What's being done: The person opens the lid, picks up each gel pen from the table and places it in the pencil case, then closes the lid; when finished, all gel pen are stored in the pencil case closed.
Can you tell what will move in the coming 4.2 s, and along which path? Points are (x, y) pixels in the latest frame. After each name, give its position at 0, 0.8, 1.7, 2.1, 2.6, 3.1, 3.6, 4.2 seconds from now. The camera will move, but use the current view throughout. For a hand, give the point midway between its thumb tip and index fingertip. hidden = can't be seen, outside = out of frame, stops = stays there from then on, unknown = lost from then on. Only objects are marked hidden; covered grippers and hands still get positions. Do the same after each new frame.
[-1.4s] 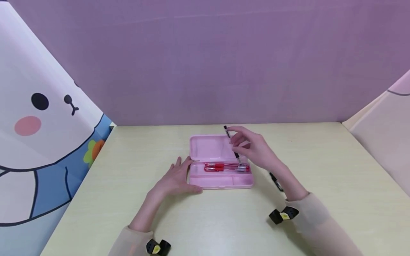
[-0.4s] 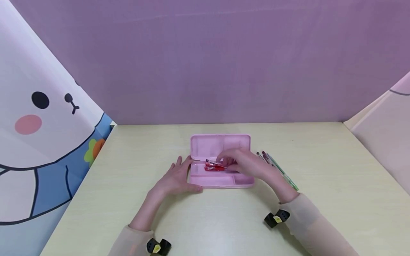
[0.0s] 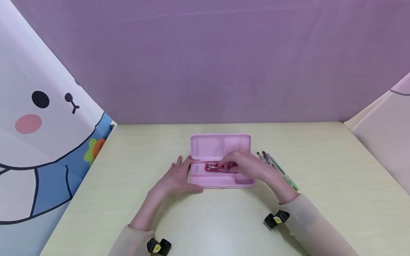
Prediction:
green gel pen: (283, 172) (283, 172) (283, 172) (283, 172) (283, 172) (283, 172) (283, 166) (270, 150)
right hand: (222, 170) (225, 170) (268, 148) (273, 156) (272, 162) (272, 165) (275, 160) (263, 143)

